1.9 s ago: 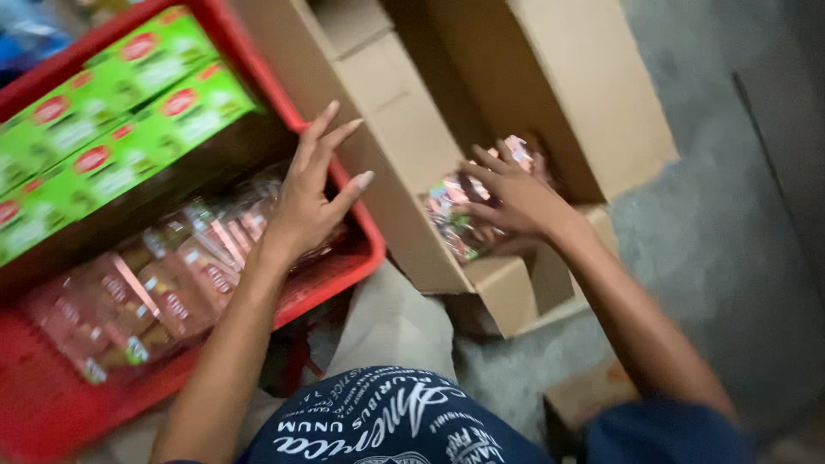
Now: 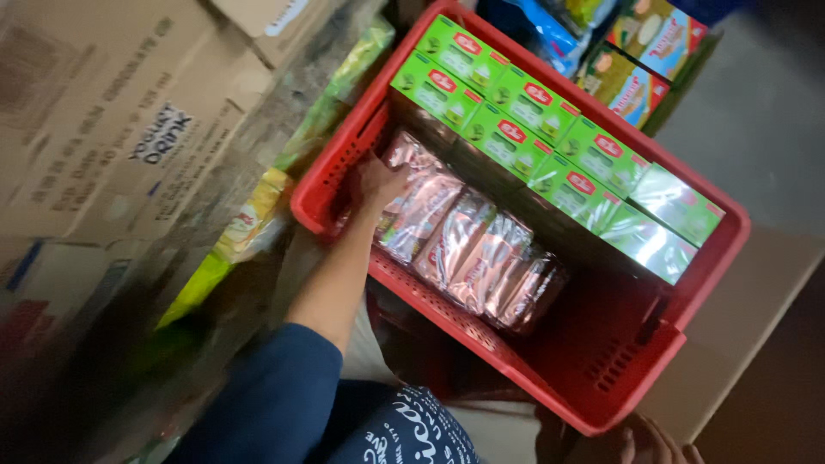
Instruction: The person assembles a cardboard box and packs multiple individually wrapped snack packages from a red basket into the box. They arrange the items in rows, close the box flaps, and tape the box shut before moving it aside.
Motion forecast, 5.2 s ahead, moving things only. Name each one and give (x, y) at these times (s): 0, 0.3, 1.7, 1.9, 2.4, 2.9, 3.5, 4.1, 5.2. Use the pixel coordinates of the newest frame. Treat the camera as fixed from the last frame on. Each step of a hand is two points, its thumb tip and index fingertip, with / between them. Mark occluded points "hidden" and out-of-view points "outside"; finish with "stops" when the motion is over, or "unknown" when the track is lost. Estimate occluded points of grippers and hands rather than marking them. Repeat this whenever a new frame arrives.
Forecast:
wrapped bundle of pink Gold biscuit packs: (412, 197) (414, 199) (413, 205) (417, 202) (423, 206) (411, 197) (418, 179) (578, 282) outside
left hand: (409, 170)/(383, 170) (419, 188)/(385, 165) (418, 208)/(381, 172) (421, 200)/(387, 171) (430, 192)/(387, 171) (414, 214)/(383, 150) (408, 194)/(406, 89) (531, 325)/(635, 210) (783, 411)/(806, 342)

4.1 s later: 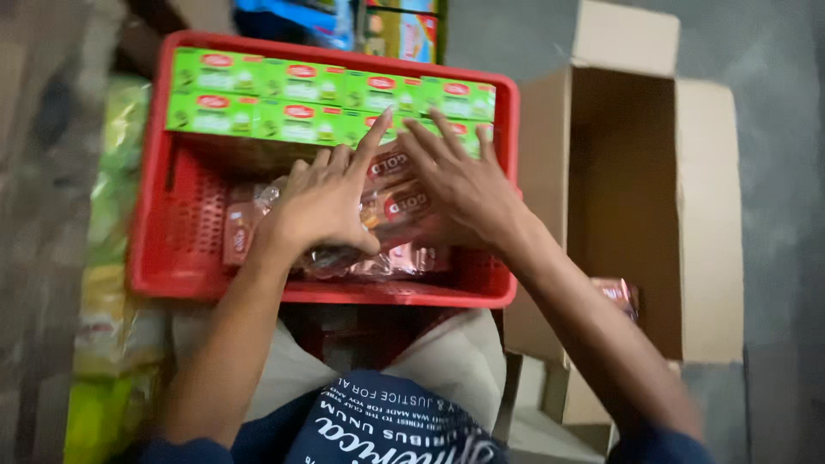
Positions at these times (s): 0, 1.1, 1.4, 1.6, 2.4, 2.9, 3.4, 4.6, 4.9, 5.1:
wrapped bundle of pink Gold biscuit packs: (615, 300) (615, 300) (615, 300) (615, 300) (615, 300) (615, 300) (615, 300) (596, 322) (588, 319) (597, 316)
wrapped bundle of pink Gold biscuit packs: (380, 200) (668, 178) (649, 190) (644, 187) (575, 221) (568, 248) (557, 264) (581, 256) (602, 248) (599, 254)
left hand: (378, 257)/(383, 121) (560, 196)/(552, 141) (626, 201)/(614, 140) (609, 200)/(607, 138) (557, 254)/(567, 181) (590, 269)/(566, 228) (572, 287)/(561, 248) (600, 256)/(606, 227) (588, 271)/(595, 257) (513, 256)/(528, 239)
right hand: (423, 211)/(388, 144) (686, 245)/(751, 206) (664, 245)/(728, 161) (659, 244)/(717, 156) (596, 254)/(616, 182) (596, 278)/(598, 218) (586, 279)/(589, 231) (555, 343)/(586, 291) (552, 342)/(580, 289) (580, 309)/(588, 282)

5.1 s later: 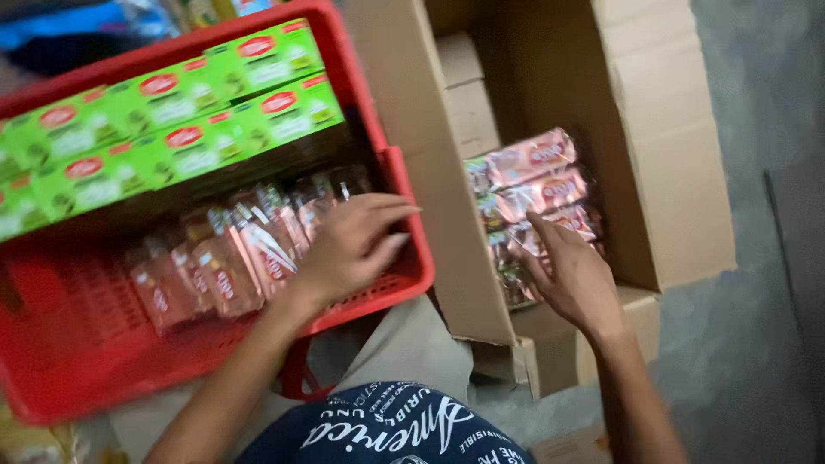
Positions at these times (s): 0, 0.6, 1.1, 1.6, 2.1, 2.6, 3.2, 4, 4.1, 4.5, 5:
wrapped bundle of pink Gold biscuit packs: (245, 255) (245, 255) (231, 260) (220, 265) (205, 265) (192, 272) (200, 274) (307, 244) (334, 236) (481, 170) (576, 60)
left hand: (402, 243)/(415, 217) (206, 303)/(192, 292) (197, 297)/(189, 286) (190, 298)/(182, 286) (210, 305)/(201, 289) (197, 280)/(177, 287) (164, 281)/(172, 284) (291, 279)/(262, 201) (313, 279)/(277, 193) (387, 245)/(363, 156) (480, 216)/(461, 129)
right hand: (519, 263)/(526, 222) (311, 252)/(328, 227) (243, 253)/(272, 254) (240, 256)/(267, 254) (206, 259)/(236, 245) (183, 265)/(237, 224) (217, 259)/(259, 208) (322, 319)/(251, 128) (373, 299)/(290, 104) (523, 244)/(481, 63) (587, 115)/outside

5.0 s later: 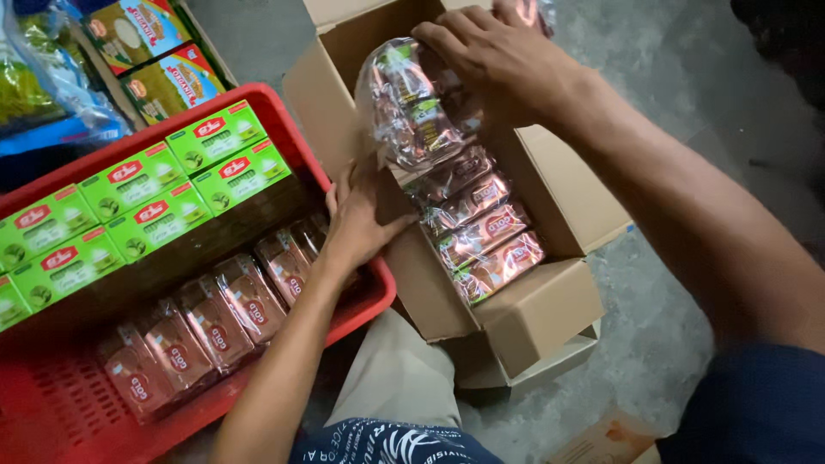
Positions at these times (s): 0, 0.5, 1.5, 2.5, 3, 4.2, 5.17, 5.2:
wrapped bundle of pink Gold biscuit packs: (458, 188) (458, 188) (458, 188) (458, 188) (458, 188) (448, 182) (444, 173) (444, 173)
wrapped bundle of pink Gold biscuit packs: (438, 88) (438, 89) (427, 122) (398, 102) stops
left hand: (415, 224)/(381, 158) (433, 219)/(378, 158) (428, 217)/(376, 142) (422, 210)/(378, 149) (419, 215)/(383, 146) stops
right hand: (466, 126)/(419, 36) (500, 115)/(433, 28) (446, 163)/(393, 100) (406, 92)/(372, 64) (405, 105)/(411, 138) (450, 223)/(431, 179) (409, 215)/(418, 156) (409, 227)/(418, 161)

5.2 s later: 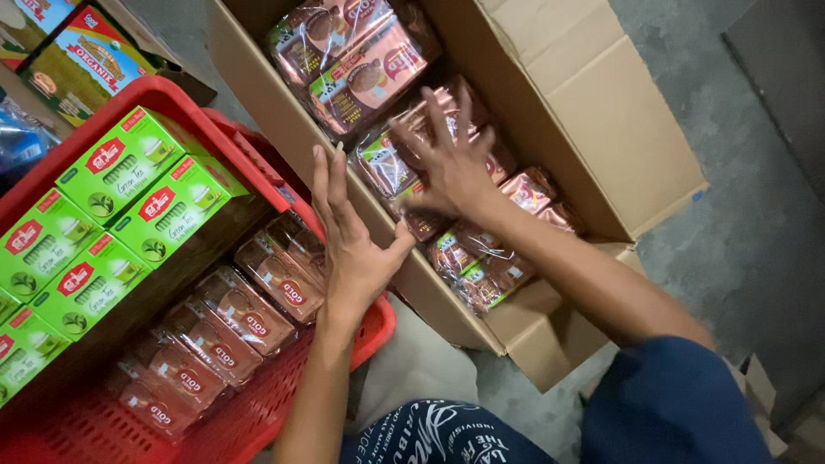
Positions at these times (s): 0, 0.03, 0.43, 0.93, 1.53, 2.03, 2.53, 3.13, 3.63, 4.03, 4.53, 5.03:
wrapped bundle of pink Gold biscuit packs: (500, 242) (500, 242) (500, 242) (499, 252) (491, 230) (484, 229) (481, 233) (483, 234) (488, 247) (499, 238) (493, 233) (508, 234)
wrapped bundle of pink Gold biscuit packs: (432, 159) (432, 159) (417, 144) (424, 146) stops
left hand: (400, 229)/(341, 158) (401, 229)/(341, 156) (400, 231)/(339, 156) (401, 232)/(337, 157) (399, 232)/(334, 158) (399, 231)/(337, 155) (397, 231)/(336, 155) (401, 232)/(340, 154) (401, 232)/(337, 156) (398, 231)/(338, 156) (401, 228)/(353, 156) (462, 267)/(450, 221)
right hand: (397, 209)/(396, 129) (399, 225)/(397, 136) (378, 210)/(382, 129) (469, 239)/(448, 204) (486, 233)/(444, 209) (497, 237)/(452, 220) (475, 223)/(463, 223) (452, 225)/(464, 221) (467, 228)/(446, 201) (431, 236)/(488, 162) (446, 239)/(474, 192) (495, 219)/(499, 217)

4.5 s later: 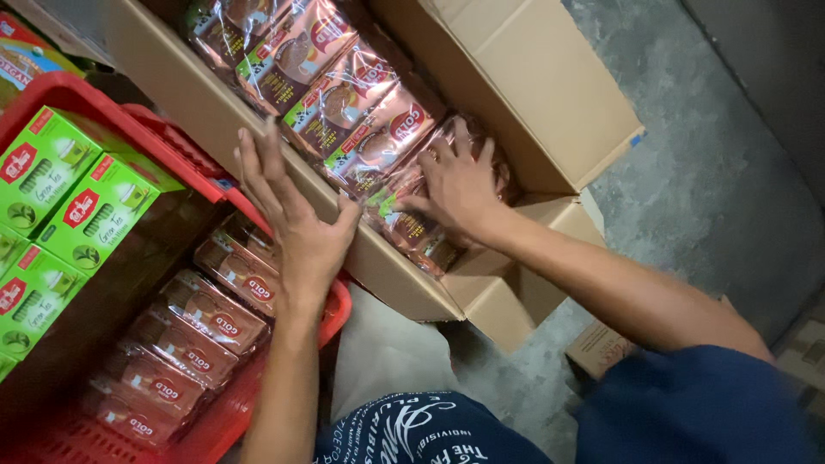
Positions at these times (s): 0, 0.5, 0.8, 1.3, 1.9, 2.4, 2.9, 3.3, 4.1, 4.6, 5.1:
wrapped bundle of pink Gold biscuit packs: (436, 200) (442, 199) (443, 198) (466, 200) (452, 204) (445, 197) (441, 199) (455, 209) (443, 213) (443, 203) (441, 199)
left hand: (343, 205)/(270, 132) (421, 241)/(404, 196) (418, 171)/(408, 160) (377, 177)/(379, 80) (350, 159)/(368, 81) (355, 153)/(369, 80) (358, 156)/(367, 82) (392, 150)/(359, 85) (402, 190)/(388, 189) (372, 149)/(366, 137) (403, 176)/(387, 118)
right hand: (400, 214)/(424, 164) (443, 188)/(448, 186) (475, 216)/(477, 214) (509, 219)/(502, 229) (481, 227)/(489, 227) (468, 238)/(421, 186) (461, 200)/(404, 167) (461, 220)/(399, 165) (415, 177)/(420, 177) (454, 265)/(393, 187) (454, 268)/(399, 196)

